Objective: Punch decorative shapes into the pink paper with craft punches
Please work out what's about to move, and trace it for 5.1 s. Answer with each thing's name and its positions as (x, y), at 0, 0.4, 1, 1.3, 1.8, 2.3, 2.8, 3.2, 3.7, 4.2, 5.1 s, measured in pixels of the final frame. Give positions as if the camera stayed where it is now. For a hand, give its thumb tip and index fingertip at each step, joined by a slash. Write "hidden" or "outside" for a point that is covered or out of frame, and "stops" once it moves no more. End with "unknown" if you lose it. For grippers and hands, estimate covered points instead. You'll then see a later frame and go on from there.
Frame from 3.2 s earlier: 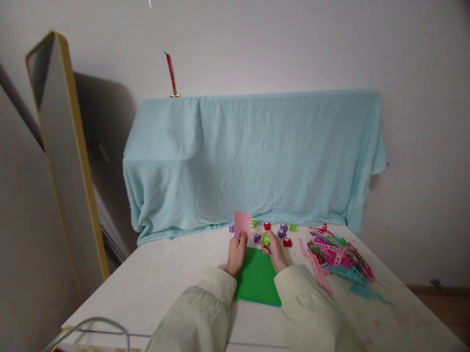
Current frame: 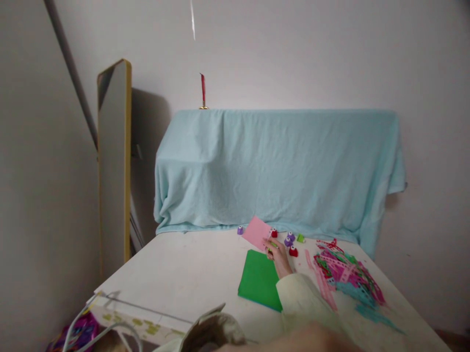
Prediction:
pink paper: (256, 232) (268, 217) (258, 230) (250, 227) (249, 227) (254, 229) stops
green craft punch: (269, 253) (279, 243) (272, 243) (275, 241) (273, 238) (270, 242) (268, 242) (267, 242) (263, 244) (262, 239) (262, 240)
right hand: (264, 241)/(265, 243) (273, 235)/(270, 236) (268, 236)/(266, 240) (280, 231)/(271, 235) (279, 231)/(268, 238) (274, 233)/(273, 246) (269, 233)/(269, 245) (269, 234)/(267, 243) (263, 238)/(265, 246) (258, 241)/(260, 244) (258, 240)/(261, 246)

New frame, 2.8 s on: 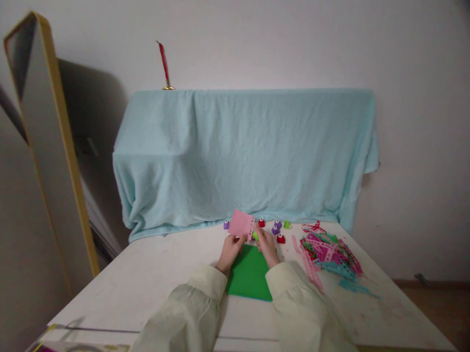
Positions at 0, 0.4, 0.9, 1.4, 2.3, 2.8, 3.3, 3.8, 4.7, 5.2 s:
left hand: (246, 235)/(246, 243) (246, 235)/(245, 243) (246, 235)/(246, 243) (243, 232)/(245, 239) (243, 233)/(245, 233) (242, 232)/(243, 234) (242, 233)/(244, 233) (243, 233)/(245, 234) (246, 235)/(246, 244) (244, 233)/(245, 242)
right hand: (257, 227)/(258, 238) (257, 227)/(255, 237) (250, 232)/(253, 240) (246, 237)/(248, 239) (245, 236)/(249, 240) (245, 235)/(247, 239) (246, 234)/(246, 237) (245, 236)/(244, 236) (248, 235)/(253, 241) (246, 236)/(250, 240)

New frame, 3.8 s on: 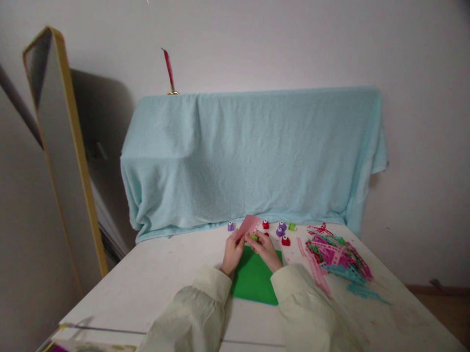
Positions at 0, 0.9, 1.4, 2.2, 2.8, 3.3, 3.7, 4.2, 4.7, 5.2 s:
green craft punch: (253, 238) (258, 238) (255, 236) (267, 234) (269, 235) (268, 233) (266, 234) stops
left hand: (247, 235)/(249, 236) (250, 237)/(250, 246) (248, 235)/(250, 244) stops
right hand: (249, 238)/(248, 238) (252, 237)/(257, 244) (251, 238)/(254, 242) (273, 227)/(261, 237) (276, 227)/(264, 238) (274, 224)/(267, 235) unknown

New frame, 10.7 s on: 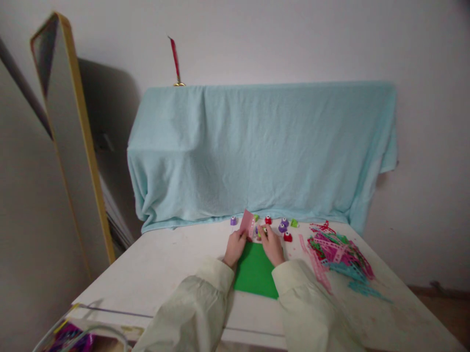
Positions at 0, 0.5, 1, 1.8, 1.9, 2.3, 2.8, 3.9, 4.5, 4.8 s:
pink paper: (247, 223) (247, 223) (249, 222) (253, 226) (253, 226) (257, 227) (259, 229) (243, 219) (242, 215) (248, 218)
green craft punch: (264, 231) (267, 230) (266, 230) (265, 231) (266, 231) (271, 229) (274, 228) hidden (258, 230) (260, 230)
right hand: (261, 228)/(260, 230) (264, 227)/(262, 228) (263, 228)/(262, 229) (263, 228)/(262, 228) (264, 227)/(263, 227) (272, 224)/(268, 226) (276, 224)/(272, 227) unknown

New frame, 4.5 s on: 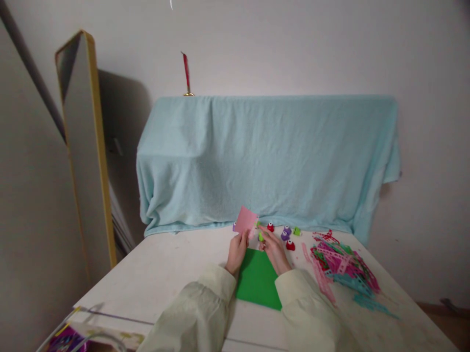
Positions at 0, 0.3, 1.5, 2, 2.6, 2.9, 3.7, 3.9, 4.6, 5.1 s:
pink paper: (245, 221) (250, 225) (244, 224) (248, 226) (249, 226) (249, 226) stops
left hand: (248, 232)/(249, 245) (254, 236)/(258, 243) (250, 234)/(253, 243) (252, 235)/(255, 231) (253, 235)/(255, 229) (253, 235)/(255, 228) (254, 238)/(257, 231) (254, 238)/(258, 235) (256, 237)/(259, 245) (254, 237)/(256, 242)
right hand: (263, 235)/(261, 227) (259, 239)/(257, 235) (259, 239)/(259, 228) (255, 242)/(255, 234) (255, 242)/(255, 234) (255, 242)/(255, 235) (255, 240)/(256, 237) (256, 239)/(256, 237) stops

